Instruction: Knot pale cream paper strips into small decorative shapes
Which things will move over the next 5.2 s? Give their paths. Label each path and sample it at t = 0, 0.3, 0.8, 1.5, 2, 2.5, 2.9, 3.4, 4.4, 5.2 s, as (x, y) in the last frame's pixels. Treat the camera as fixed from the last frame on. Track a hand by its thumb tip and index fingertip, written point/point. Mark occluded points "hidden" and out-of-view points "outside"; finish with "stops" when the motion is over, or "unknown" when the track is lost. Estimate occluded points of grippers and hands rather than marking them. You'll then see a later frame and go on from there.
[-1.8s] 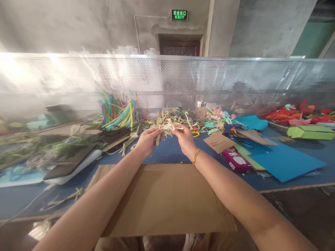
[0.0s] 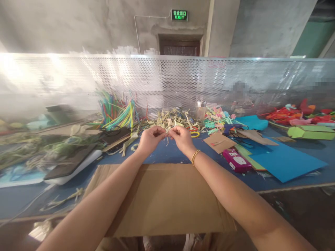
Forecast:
pale cream paper strip: (167, 135) (168, 136) (168, 138) (171, 143) (168, 142) (165, 140) (167, 138) (164, 135) (164, 135) (157, 140)
left hand: (169, 135)/(165, 134) (170, 137)/(167, 136) (169, 141)/(168, 140) (172, 147)/(173, 148) (170, 140)/(167, 141) (168, 139)/(164, 140) (169, 139)/(164, 140) (166, 134)/(161, 138) (163, 131)/(160, 134) (164, 129)/(162, 129)
right hand: (169, 131)/(170, 134) (169, 131)/(169, 134) (169, 135)/(170, 137) (174, 128)/(175, 129) (172, 130)/(170, 130) (170, 134)/(169, 137) (171, 132)/(172, 132) (163, 140)/(171, 139) (168, 139)/(170, 140) (157, 146)/(159, 150)

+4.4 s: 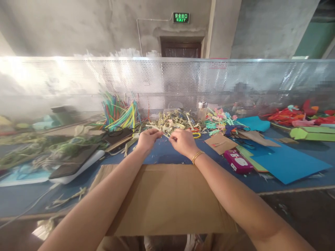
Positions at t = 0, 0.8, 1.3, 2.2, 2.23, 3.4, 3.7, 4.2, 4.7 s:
pale cream paper strip: (165, 136) (159, 141) (164, 137) (172, 138) (172, 138) (169, 131) (165, 133) (164, 138) (161, 144)
left hand: (165, 132)/(161, 135) (166, 130)/(164, 130) (167, 143)/(167, 143) (172, 140)/(172, 141) (172, 140)/(171, 141) (168, 135)/(167, 130) (167, 134)/(165, 128) (167, 132)/(166, 131) (167, 133)/(164, 134)
right hand: (169, 140)/(171, 141) (159, 147)/(161, 151) (165, 136)/(166, 132) (171, 132)/(171, 133) (170, 132)/(170, 133) (174, 129)/(175, 129) (164, 140)/(166, 143) (161, 146)/(165, 149) (160, 152)/(163, 155)

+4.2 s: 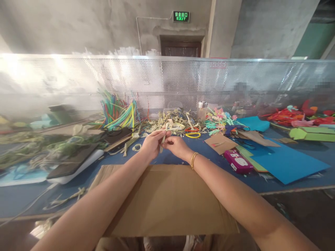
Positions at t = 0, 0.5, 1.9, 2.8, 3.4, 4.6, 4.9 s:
pale cream paper strip: (164, 137) (161, 144) (171, 130) (168, 129) (168, 134) stops
left hand: (167, 132)/(166, 130) (167, 132)/(164, 133) (173, 137)/(170, 136) (169, 133)/(169, 135) (169, 134)/(170, 138) (173, 140)/(171, 135) (171, 136)/(169, 136)
right hand: (161, 146)/(165, 149) (160, 151)/(163, 154) (173, 129)/(173, 133) (169, 135)/(171, 135) (172, 131)/(173, 135) (174, 130)/(177, 135) (177, 127)/(175, 131)

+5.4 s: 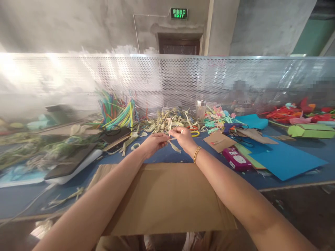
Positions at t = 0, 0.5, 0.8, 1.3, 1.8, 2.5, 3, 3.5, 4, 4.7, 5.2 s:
pale cream paper strip: (170, 140) (170, 139) (165, 129) (163, 133) (166, 134) (168, 134) (166, 133) stops
left hand: (171, 138)/(168, 141) (172, 139)/(170, 142) (167, 133)/(166, 132) (168, 135)/(165, 134) (168, 133)/(166, 134) (167, 133)/(167, 131) (167, 133)/(167, 133) (167, 133)/(166, 133) (164, 128)/(165, 133) (166, 132)/(167, 134) (165, 132)/(168, 134)
right hand: (169, 132)/(169, 134) (170, 130)/(171, 132) (173, 125)/(178, 125) (170, 134)/(169, 134) (169, 132)/(169, 135) (170, 132)/(169, 136) (168, 133)/(168, 137) (168, 133)/(169, 137) (171, 130)/(171, 135) (174, 129)/(169, 128) (170, 130)/(168, 130)

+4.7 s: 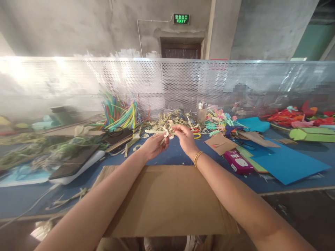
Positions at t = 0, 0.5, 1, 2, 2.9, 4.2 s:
left hand: (168, 134)/(169, 136) (168, 134)/(170, 136) (172, 140)/(172, 141) (169, 134)/(167, 133) (173, 137)/(170, 137) (171, 138)/(168, 140)
right hand: (176, 131)/(171, 130) (172, 132)/(171, 132) (172, 133)/(175, 132) (175, 132)/(174, 129) (172, 133)/(173, 138) (179, 127)/(181, 132)

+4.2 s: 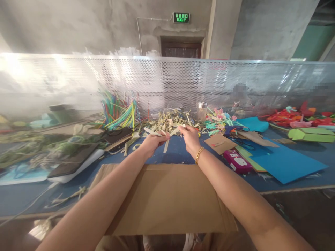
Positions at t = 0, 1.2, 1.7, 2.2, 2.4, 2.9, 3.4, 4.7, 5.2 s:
left hand: (171, 138)/(168, 139) (174, 142)/(172, 140) (174, 144)/(173, 139) (173, 143)/(173, 137) (173, 141)/(173, 136) (171, 140)/(173, 136) (172, 137)/(170, 136) (167, 134)/(166, 133) (166, 133)/(166, 133)
right hand: (179, 126)/(181, 131) (170, 134)/(172, 137) (173, 130)/(173, 135) (175, 127)/(173, 134) (175, 127)/(173, 134) (175, 127)/(173, 133) (176, 126)/(173, 132) (169, 133)/(168, 133) (171, 134)/(170, 135)

